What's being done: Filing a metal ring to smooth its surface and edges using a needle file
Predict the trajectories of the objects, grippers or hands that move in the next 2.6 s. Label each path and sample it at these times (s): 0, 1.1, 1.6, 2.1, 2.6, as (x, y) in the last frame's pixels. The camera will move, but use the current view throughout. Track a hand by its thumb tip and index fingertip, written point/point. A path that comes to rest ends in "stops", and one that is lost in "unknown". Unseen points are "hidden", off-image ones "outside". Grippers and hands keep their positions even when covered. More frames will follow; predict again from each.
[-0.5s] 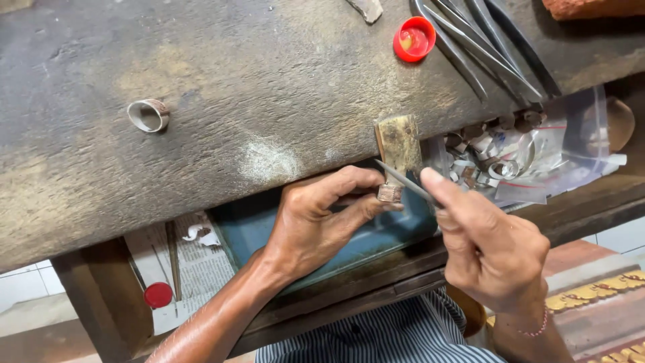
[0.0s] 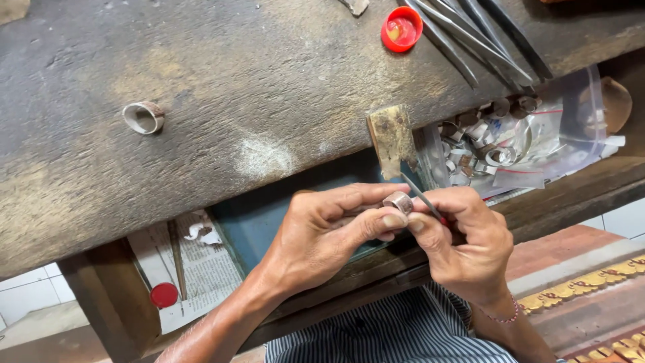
wide silver ring with square face: (398, 204) (404, 196) (400, 199) (392, 192) (391, 188)
needle file with red handle: (424, 199) (429, 195) (428, 194) (416, 188) (406, 185)
left hand: (393, 222)/(403, 192) (396, 210)/(418, 190) (399, 215)/(405, 197) (393, 208)/(394, 194) (389, 199)/(388, 186)
right hand: (416, 216)/(420, 205) (419, 209)/(420, 202) (420, 209)/(421, 202) (441, 205)/(429, 186) (437, 206)/(427, 185)

